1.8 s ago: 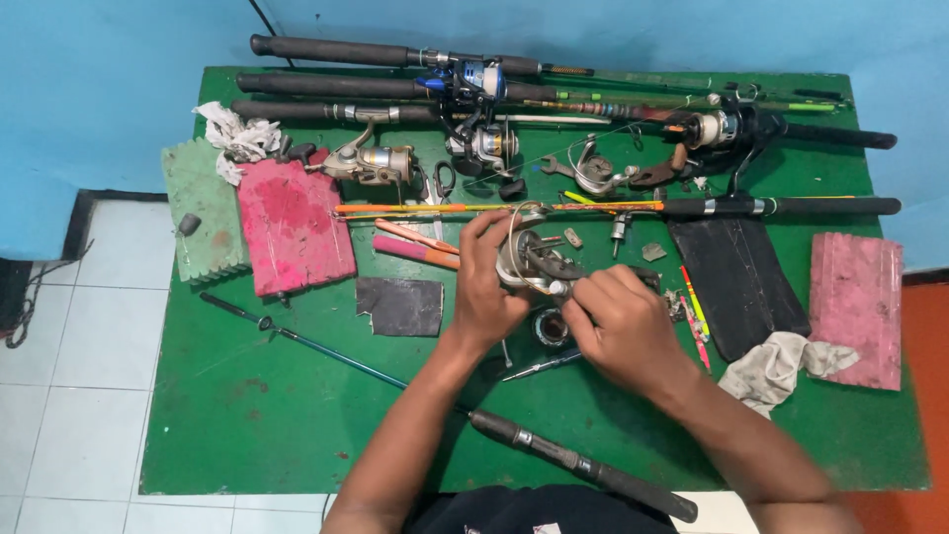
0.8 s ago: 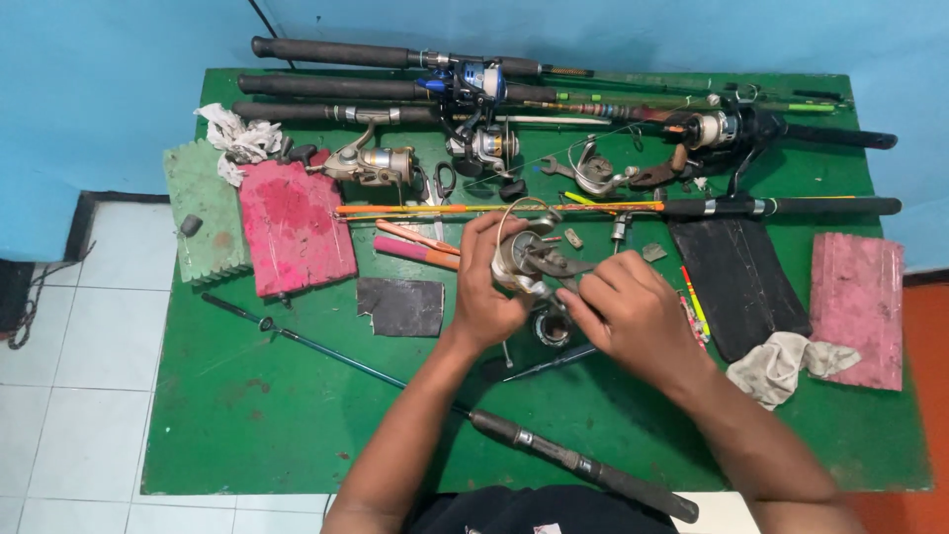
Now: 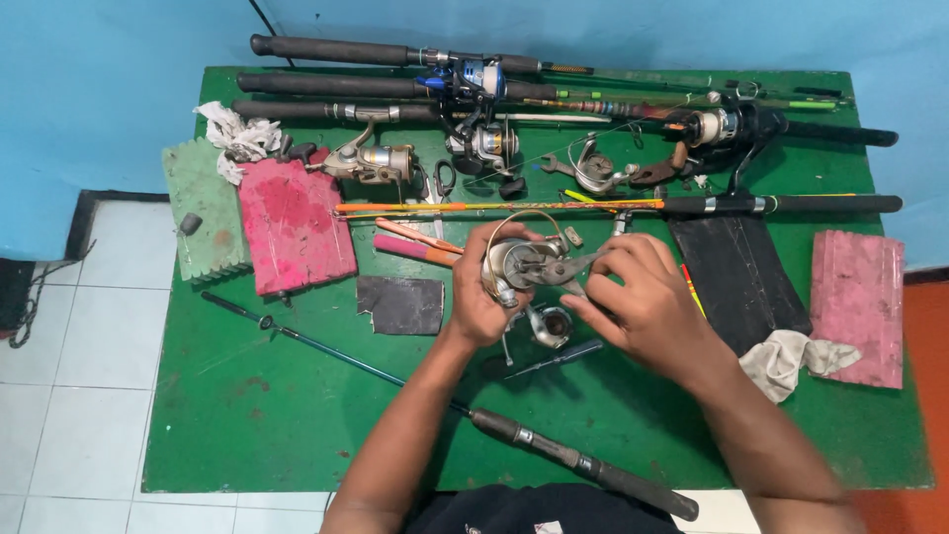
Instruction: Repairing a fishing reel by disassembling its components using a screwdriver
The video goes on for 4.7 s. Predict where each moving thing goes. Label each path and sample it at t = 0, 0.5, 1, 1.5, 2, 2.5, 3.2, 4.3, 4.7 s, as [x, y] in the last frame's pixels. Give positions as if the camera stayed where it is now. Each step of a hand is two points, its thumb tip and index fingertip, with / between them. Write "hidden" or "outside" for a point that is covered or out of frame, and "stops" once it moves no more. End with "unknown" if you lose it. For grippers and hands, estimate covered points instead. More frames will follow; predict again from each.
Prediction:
silver fishing reel body: [507, 277] [514, 270] [499, 265] [511, 273] [503, 266] [507, 275] [466, 249] [525, 278] [550, 313]
reel rotor with gold bail wire: [519, 261] [522, 254] [509, 246] [522, 257] [511, 250] [517, 258] [473, 234] [540, 266] [555, 291]
metal pliers: [566, 271] [559, 264] [571, 265] [568, 266] [557, 269] [564, 267] [587, 253] [588, 307] [588, 307]
left hand: [539, 289]/[524, 229] [541, 257]/[521, 219] [535, 268]/[511, 223] [553, 276]/[529, 234] [541, 253]/[506, 225] [545, 275]/[523, 240] [512, 245]/[482, 216] [565, 292]/[548, 249] [580, 314]/[572, 269]
right hand: [564, 293]/[600, 301] [561, 290]/[591, 306] [568, 287]/[603, 294] [568, 286]/[603, 295] [553, 294]/[588, 307] [560, 291]/[594, 297] [596, 278]/[623, 292] [594, 285]/[603, 230] [576, 296]/[572, 274]

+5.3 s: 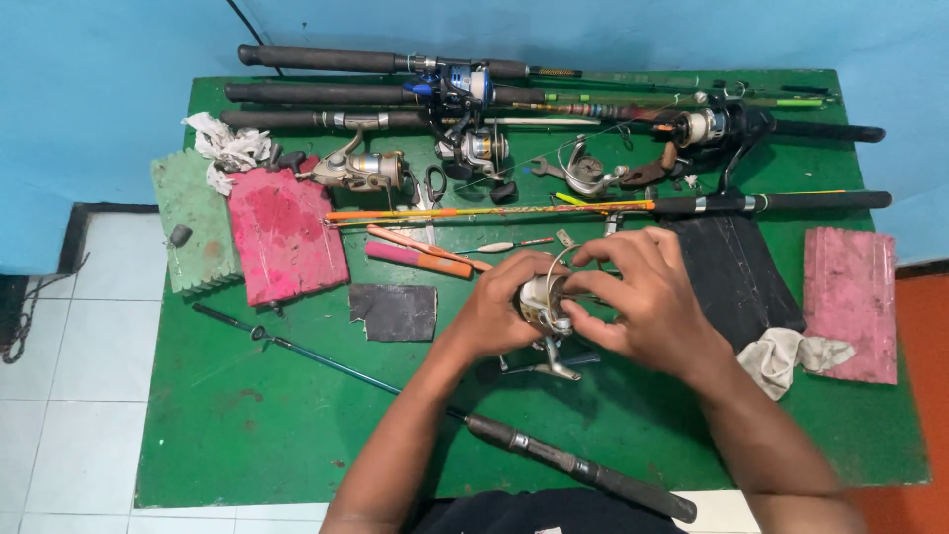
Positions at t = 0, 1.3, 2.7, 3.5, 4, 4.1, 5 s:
silver fishing reel body: [543, 319] [541, 314] [527, 299] [526, 295] [535, 293] [533, 291] [522, 302]
reel rotor with gold bail wire: [547, 298] [546, 295] [527, 275] [533, 265] [548, 258] [547, 256] [538, 270]
left hand: [567, 318]/[561, 273] [567, 311]/[561, 270] [554, 302]/[541, 255] [536, 287]/[526, 245] [505, 274]/[554, 228] [504, 269]/[556, 230] [491, 270]/[561, 262]
right hand: [562, 299]/[568, 285] [561, 295]/[571, 279] [587, 287]/[589, 281] [556, 295]/[547, 246] [581, 257]/[561, 249] [580, 260]/[560, 250] [574, 268]/[554, 260]

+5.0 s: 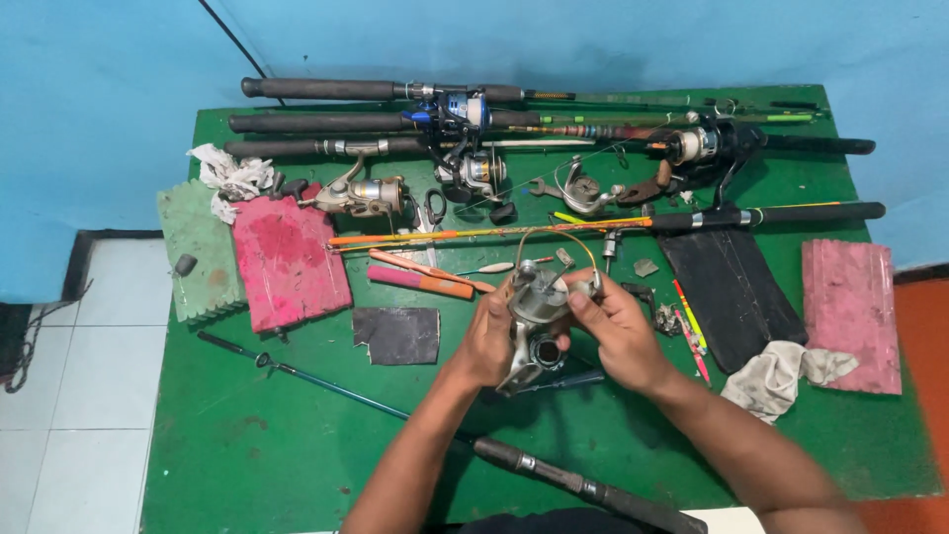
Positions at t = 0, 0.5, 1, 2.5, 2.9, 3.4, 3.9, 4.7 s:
silver fishing reel body: [528, 325] [537, 326] [537, 332] [535, 327] [553, 300] [551, 267] [549, 290] [529, 315]
reel rotor with gold bail wire: [543, 292] [550, 298] [551, 302] [552, 297] [563, 286] [554, 282] [561, 277] [542, 284]
left hand: [497, 296]/[566, 284] [511, 302]/[565, 286] [505, 311]/[574, 294] [499, 293]/[569, 288] [565, 340]/[547, 246] [565, 317]/[538, 248] [560, 318]/[542, 246] [539, 306]/[532, 267]
right hand: [579, 289]/[559, 281] [574, 292]/[552, 271] [573, 294]/[557, 271] [575, 297]/[547, 266] [571, 293]/[555, 256] [563, 294]/[564, 244] [579, 282]/[569, 242] [595, 283]/[602, 220]

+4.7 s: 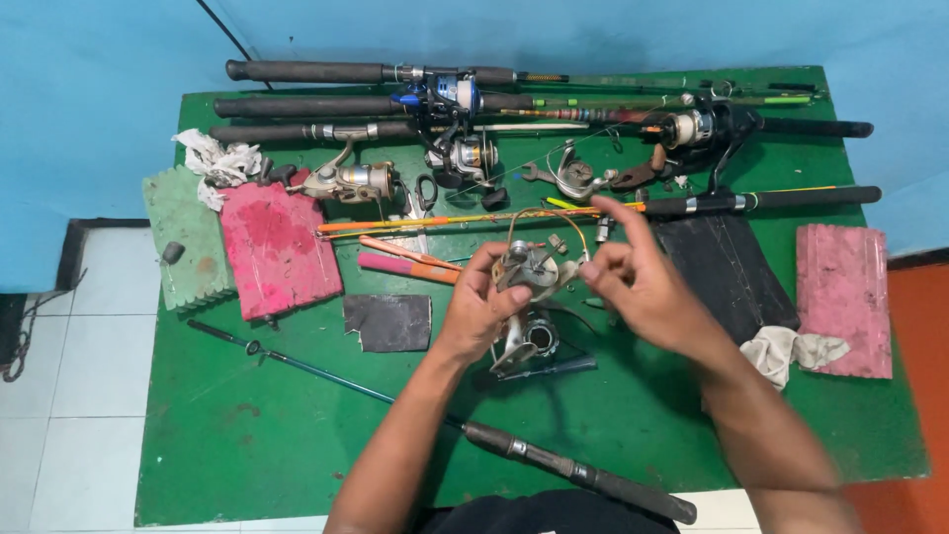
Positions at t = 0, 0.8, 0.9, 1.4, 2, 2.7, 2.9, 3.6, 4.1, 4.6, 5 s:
silver fishing reel body: [520, 300] [529, 328] [528, 328] [532, 330] [535, 331] [533, 328] [530, 326] [531, 326] [525, 322] stops
reel rotor with gold bail wire: [534, 268] [552, 299] [551, 299] [552, 300] [554, 301] [552, 295] [551, 294] [552, 293] [546, 290] stops
left hand: [530, 291]/[524, 252] [538, 306]/[554, 287] [541, 307]/[556, 287] [542, 303]/[555, 287] [542, 299]/[553, 283] [538, 293]/[551, 279] [536, 291]/[548, 279] [534, 289]/[549, 277] [530, 286]/[545, 274] [539, 291]/[543, 275] [538, 288]/[538, 277]
right hand: [587, 267]/[595, 203] [562, 312]/[581, 298] [562, 314]/[585, 301] [562, 312]/[588, 300] [566, 305]/[579, 293] [566, 299]/[574, 290] [564, 300]/[573, 293] [567, 304]/[572, 297] [561, 300]/[568, 291] stops

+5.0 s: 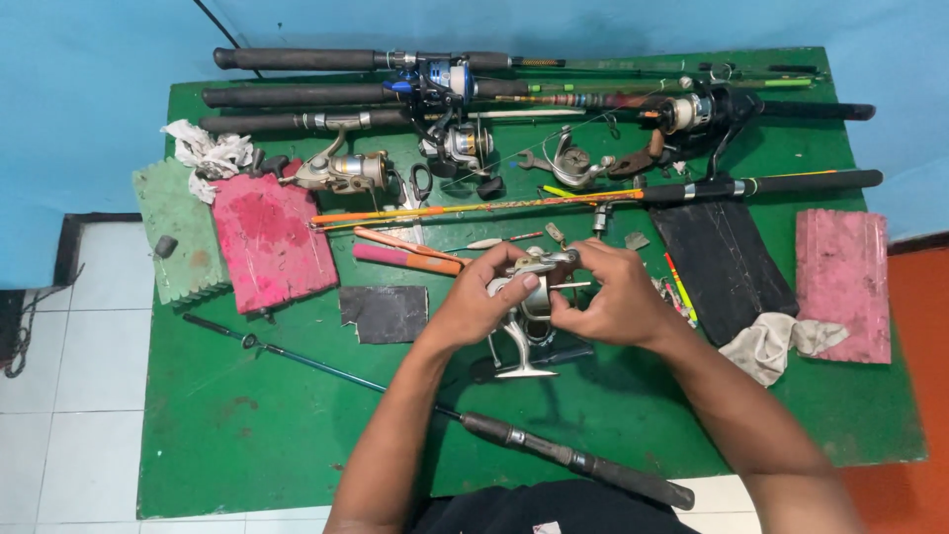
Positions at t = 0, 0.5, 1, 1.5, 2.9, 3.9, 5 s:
silver fishing reel body: [520, 314] [522, 317] [474, 291] [437, 301] [467, 261] [438, 257] [458, 253]
reel rotor with gold bail wire: [540, 283] [539, 285] [490, 264] [438, 280] [570, 215] [495, 243] [495, 243]
left hand: [534, 282]/[534, 271] [534, 283]/[533, 272] [466, 256]/[484, 246] [398, 280]/[457, 241] [455, 261]/[475, 211] [470, 277]/[437, 212] [482, 270]/[454, 210]
right hand: [551, 295]/[558, 289] [553, 297]/[558, 285] [592, 265]/[593, 249] [569, 285]/[572, 276] [602, 213]/[596, 198] [527, 253]/[533, 240] [537, 252]/[541, 239]

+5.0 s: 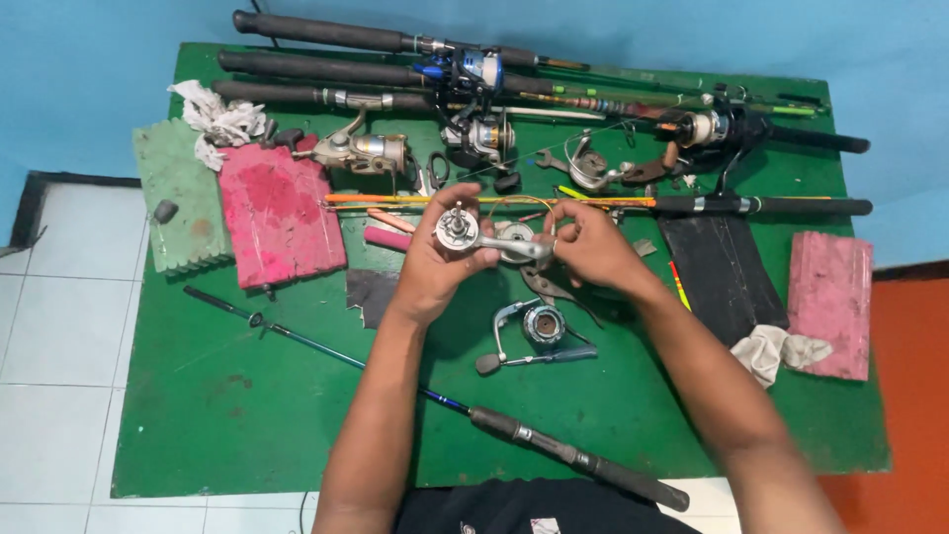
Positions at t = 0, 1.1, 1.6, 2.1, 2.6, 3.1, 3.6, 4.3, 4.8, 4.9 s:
silver fishing reel body: [469, 234] [486, 234] [496, 235] [495, 250] [503, 271] [503, 270] [502, 273] [503, 271] [517, 278] [517, 283]
blue-handled screwdriver: [555, 357] [555, 357] [555, 365] [652, 268] [584, 257] [594, 284] [579, 285] [586, 284] [578, 288] [575, 291]
left hand: [499, 253]/[475, 188] [508, 261]/[491, 207] [515, 266]/[499, 200] [529, 274]/[513, 232] [527, 267]/[522, 256] [520, 263]/[517, 260] [519, 266]/[515, 260] [520, 266]/[518, 260] [522, 275]/[524, 262] [524, 278]/[524, 263]
right hand: [544, 240]/[549, 229] [583, 353]/[582, 332] [580, 378]/[575, 350] [664, 280]/[692, 260] [622, 272]/[587, 243] [596, 296]/[571, 271] [597, 295]/[571, 276] [602, 296]/[574, 279] [601, 299]/[562, 275] [605, 294]/[561, 284]

